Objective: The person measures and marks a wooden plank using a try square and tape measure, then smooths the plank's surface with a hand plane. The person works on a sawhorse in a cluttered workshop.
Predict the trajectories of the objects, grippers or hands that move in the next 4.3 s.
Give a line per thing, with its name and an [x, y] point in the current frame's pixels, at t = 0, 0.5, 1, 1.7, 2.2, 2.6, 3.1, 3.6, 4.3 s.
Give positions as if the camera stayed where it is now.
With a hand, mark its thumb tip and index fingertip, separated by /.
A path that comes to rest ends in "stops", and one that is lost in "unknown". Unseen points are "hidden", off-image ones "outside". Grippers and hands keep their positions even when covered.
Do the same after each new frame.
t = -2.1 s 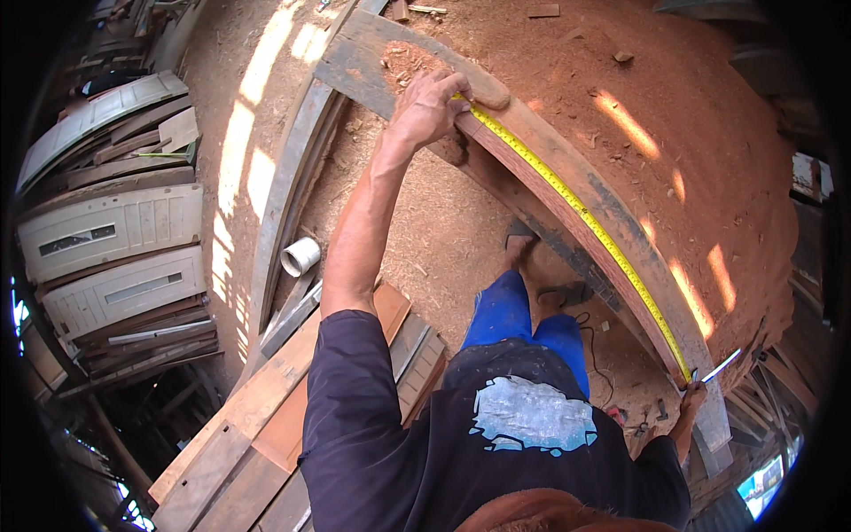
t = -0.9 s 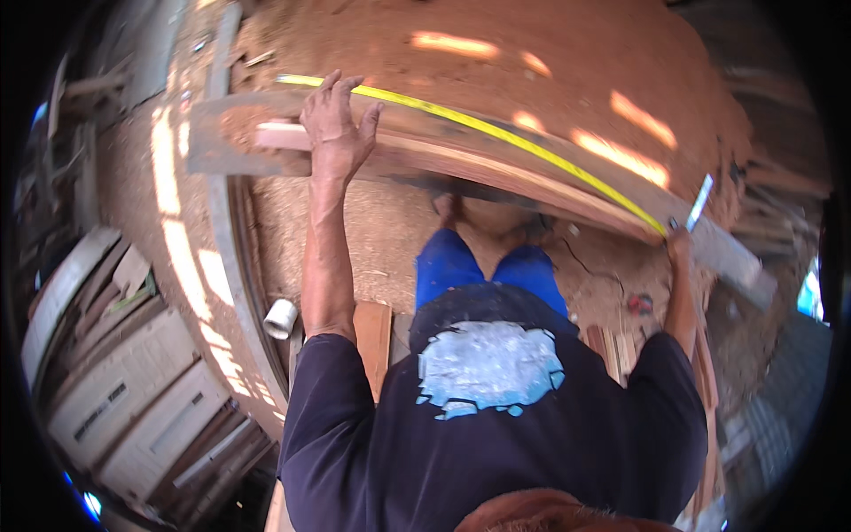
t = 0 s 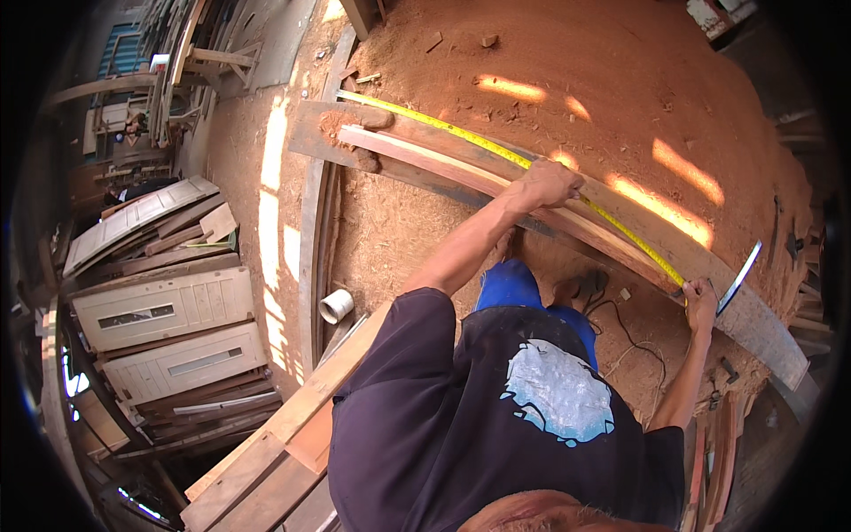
yellow tape measure: [512, 157] [455, 154] [471, 162] [490, 171] [469, 160] stops
left hand: [576, 198]/[570, 191] [497, 175]/[499, 171] [505, 179]/[511, 176] [446, 157]/[454, 150] [370, 123]/[369, 111] [375, 133]/[377, 126] stops
right hand: [685, 285]/[691, 291] [647, 254]/[652, 261] [633, 243]/[639, 251] [613, 231]/[620, 239] [599, 221]/[606, 232] stops

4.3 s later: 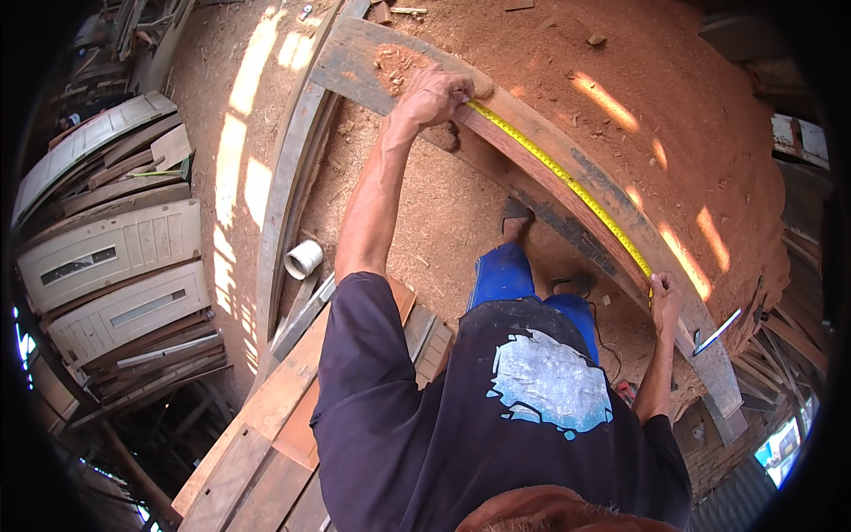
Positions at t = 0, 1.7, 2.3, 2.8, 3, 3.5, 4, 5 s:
yellow tape measure: [572, 184] [579, 214] [588, 211] [642, 272] [646, 277] [653, 282] stops
left hand: [461, 98]/[465, 93] [521, 148]/[525, 130] [650, 274]/[651, 270] [643, 267]/[646, 267] [641, 266]/[645, 266] [640, 260]/[643, 261] [640, 258]/[642, 259] [641, 252]/[643, 251]
right hand: [654, 276]/[655, 284] [671, 316]/[680, 316] [671, 311]/[674, 311] [691, 345]/[695, 344] [688, 344]/[692, 343] [688, 341]/[692, 340] stops

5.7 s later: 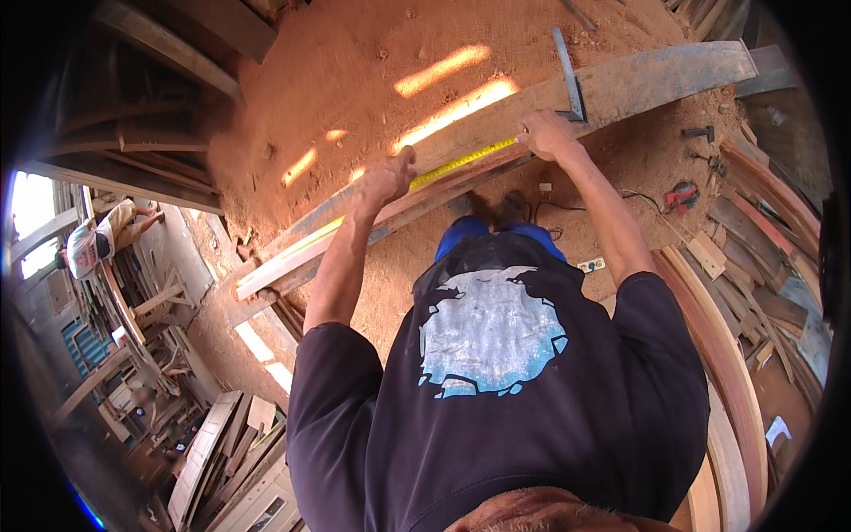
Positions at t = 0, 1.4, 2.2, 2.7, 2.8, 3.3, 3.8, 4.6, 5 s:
yellow tape measure: [432, 174] [623, 96] [623, 96] [623, 96] [623, 96] [623, 96] [623, 96] hidden hidden
reddish wooden plank: [396, 205] [401, 198] [397, 197] [393, 200] [394, 199] [394, 199] [483, 156] [495, 154] [500, 151]
metal try square: [570, 80] [562, 85] [566, 85] [566, 85] [566, 85] [567, 92] [551, 121] [465, 135] [461, 134]
dark pencil: hidden hidden [588, 105] [585, 115] [582, 111] [580, 109] [575, 174] [494, 173] [493, 169]
left hand: [416, 178]/[407, 169] [471, 186]/[465, 160] [474, 181]/[471, 156] [475, 183]/[471, 157] [474, 183]/[471, 157] [484, 178]/[467, 151] [470, 160]/[464, 144] [461, 192]/[477, 167] [462, 193]/[479, 166]
right hand: [520, 141]/[525, 132] [579, 101]/[587, 98] [593, 124]/[599, 117] [587, 125]/[596, 124] [576, 124]/[589, 126] [559, 116]/[568, 126] [559, 167]/[562, 174] [472, 177]/[474, 182] [470, 175]/[473, 178]

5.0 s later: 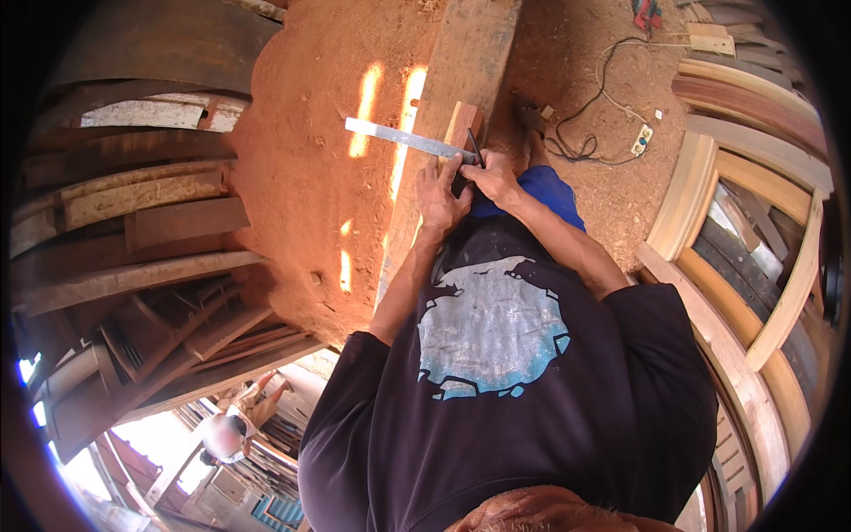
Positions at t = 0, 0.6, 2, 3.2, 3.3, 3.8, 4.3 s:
reddish wooden plank: [459, 128] [458, 128] hidden [424, 224] stops
right hand: [461, 168]/[466, 167] [461, 165]/[467, 166] [464, 166]/[468, 165] [461, 137]/[455, 135] [462, 138]/[457, 136] [459, 138]/[456, 136] [481, 159]/[490, 157]

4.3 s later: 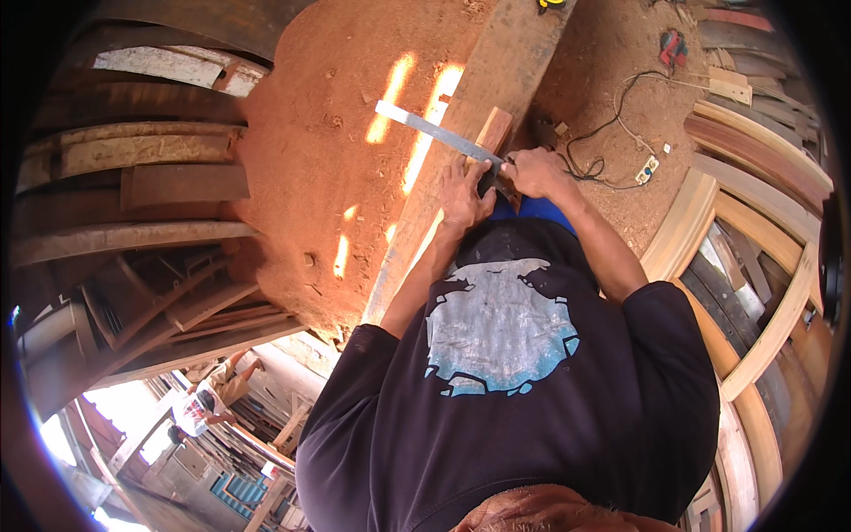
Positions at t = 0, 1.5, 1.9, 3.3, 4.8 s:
reddish wooden plank: [437, 221] [429, 253] [430, 262] [425, 277] [439, 190]
metal try square: [444, 136] outside outside stops
dark pencil: [509, 161] [505, 29] outside outside outside
left hand: [489, 190]/[486, 162] [477, 196]/[460, 179] [480, 203]/[462, 185] [443, 286]/[457, 280] [363, 220]/[362, 198]
right hand: [504, 165]/[512, 166] [506, 6]/[499, 11] outside/[528, 4] [478, 122]/[504, 125] [627, 132]/[620, 143]

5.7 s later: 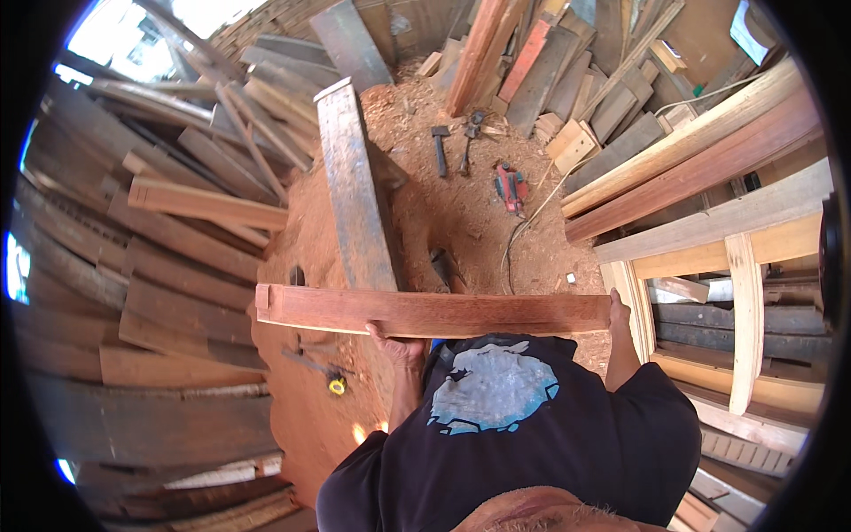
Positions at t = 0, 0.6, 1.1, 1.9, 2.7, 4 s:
reddish wooden plank: [432, 314] [392, 188] [403, 136] [461, 30] [560, 32] [537, 30]
left hand: [366, 326]/[384, 303] [326, 165]/[344, 158] [346, 104]/[363, 108] [391, 33]/[413, 34] [494, 75]/[517, 79] [407, 139]/[408, 148]
right hand: [612, 288]/[612, 302] [581, 231]/[576, 253] [578, 174]/[583, 203] [596, 44]/[605, 54] outside [547, 17]/[558, 16]

